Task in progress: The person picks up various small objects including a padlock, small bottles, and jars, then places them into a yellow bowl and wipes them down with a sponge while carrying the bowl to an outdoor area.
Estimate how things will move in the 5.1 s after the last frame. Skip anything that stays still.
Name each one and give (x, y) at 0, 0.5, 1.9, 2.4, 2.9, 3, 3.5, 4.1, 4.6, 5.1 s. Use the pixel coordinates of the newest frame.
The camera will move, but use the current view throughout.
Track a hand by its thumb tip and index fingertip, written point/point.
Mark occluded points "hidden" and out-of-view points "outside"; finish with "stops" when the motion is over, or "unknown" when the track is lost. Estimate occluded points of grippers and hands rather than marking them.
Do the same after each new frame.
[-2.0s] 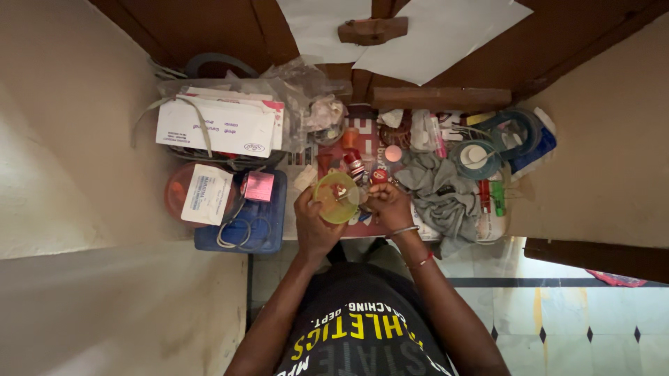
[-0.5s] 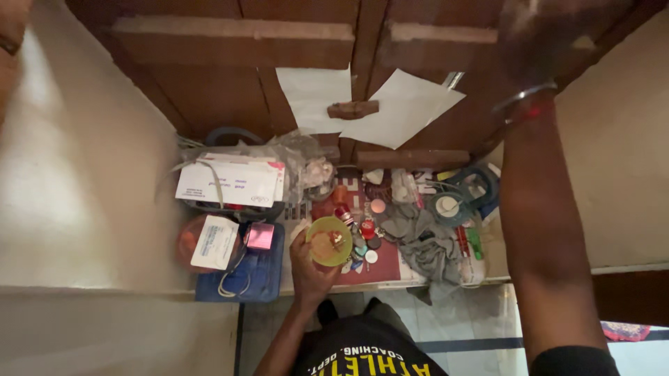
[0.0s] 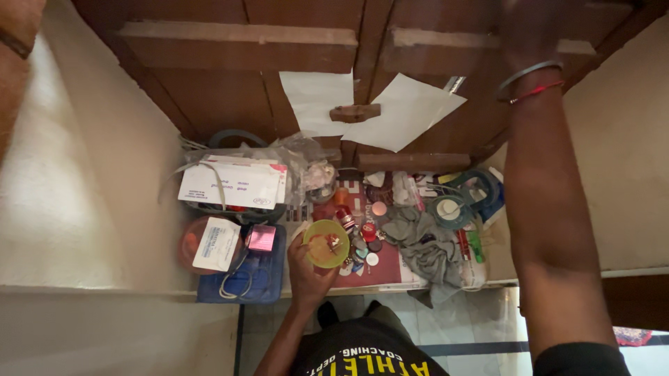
yellow-green plastic bowl: (325, 243) (331, 243) (339, 241) (331, 239) (330, 240) (330, 240) (331, 237) (329, 235) (351, 241) (360, 245)
small red and white clump: (332, 241) (338, 239) (342, 238) (332, 235) (333, 236) (332, 236) (344, 237) (327, 235) (351, 240) (359, 243)
left hand: (340, 264)/(310, 244) (344, 263)/(314, 242) (347, 257)/(333, 251) (341, 259)/(321, 244) (339, 261)/(319, 244) (340, 260)/(317, 244) (348, 259)/(309, 236) (344, 258)/(308, 233) (362, 269)/(332, 231) (369, 273)/(342, 229)

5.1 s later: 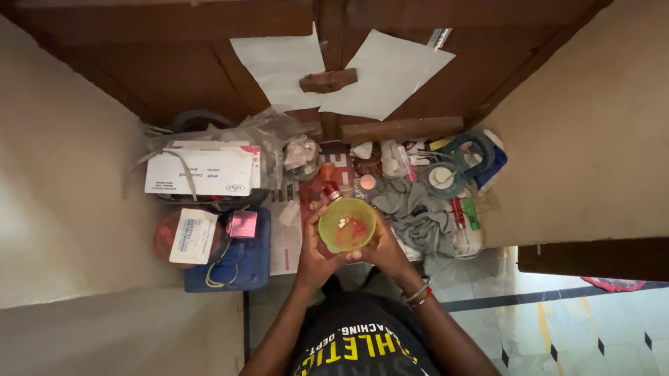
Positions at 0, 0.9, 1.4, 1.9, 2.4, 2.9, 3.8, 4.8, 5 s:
yellow-green plastic bowl: (347, 225) (385, 222) (486, 254) outside outside outside outside outside outside
small red and white clump: (346, 222) (380, 221) (482, 249) outside outside outside outside outside outside
left hand: (357, 254)/(327, 209) (360, 242)/(349, 202) (451, 259)/(447, 223) (655, 330)/(646, 294) outside outside outside outside outside
right hand: (352, 254)/(357, 205) (381, 252)/(396, 208) (476, 286)/(502, 238) outside outside outside outside outside outside

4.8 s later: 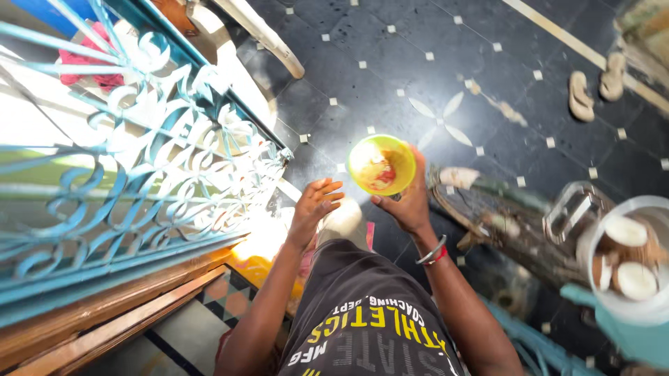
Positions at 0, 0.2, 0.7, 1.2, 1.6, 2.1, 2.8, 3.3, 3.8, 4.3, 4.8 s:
yellow-green plastic bowl: (382, 165) (349, 100) (259, 14) (210, 40) (185, 84) (176, 83) (187, 86) (158, 66) (186, 59) (193, 62) (199, 67)
small red and white clump: (383, 173) (353, 110) (266, 25) (218, 50) hidden hidden hidden hidden hidden (189, 93) (189, 93)
left hand: (327, 201)/(329, 181) (315, 134)/(335, 120) (233, 41)/(257, 22) (196, 57)/(203, 43) (172, 84)/(180, 92) (165, 79)/(173, 91) (185, 70)/(177, 97) (175, 60)/(143, 69) (204, 66)/(170, 52) (210, 66)/(174, 57) (213, 68)/(179, 62)
right hand: (372, 199)/(402, 147) (346, 127)/(365, 84) (262, 13)/outside outside outside (232, 21)/(232, 24) (298, 13)/(300, 16) (341, 42)/(348, 48) (344, 69)/(347, 72) (289, 47)/(290, 47) (300, 58)/(301, 59)

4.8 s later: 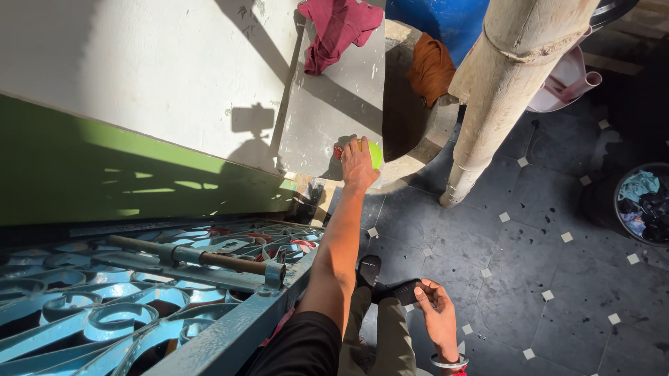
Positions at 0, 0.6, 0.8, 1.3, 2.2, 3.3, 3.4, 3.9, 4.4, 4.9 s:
yellow-green plastic bowl: (368, 156) (382, 151) (394, 175) (477, 301) outside outside (11, 373) outside outside outside
left hand: (375, 169)/(363, 134) (391, 166)/(370, 136) (381, 179)/(387, 163) (458, 307)/(470, 277) (478, 348)/(481, 325) outside/(59, 357) outside/(45, 340) outside outside outside
right hand: (418, 289)/(421, 281) (426, 304)/(430, 296) (428, 305)/(434, 293) (459, 352)/(504, 320) outside outside/(32, 365) outside outside outside outside

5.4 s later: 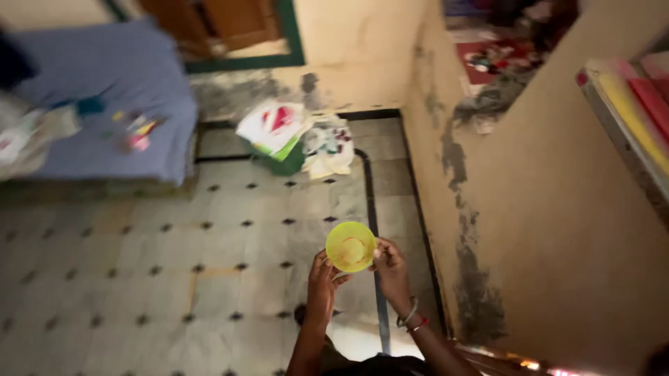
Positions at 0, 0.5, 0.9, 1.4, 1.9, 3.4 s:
yellow-green plastic bowl: (351, 247) (334, 186) (358, 138) (405, 67) (448, 61) (479, 34)
left hand: (328, 258)/(334, 249) (311, 185)/(319, 183) (338, 135)/(345, 133) (385, 67)/(391, 68) (437, 56)/(441, 60) (453, 43)/(457, 48)
right hand: (375, 251)/(372, 241) (348, 195)/(352, 190) (364, 148)/(372, 142) (414, 66)/(421, 63) (450, 67)/(461, 69) (510, 39)/(520, 44)

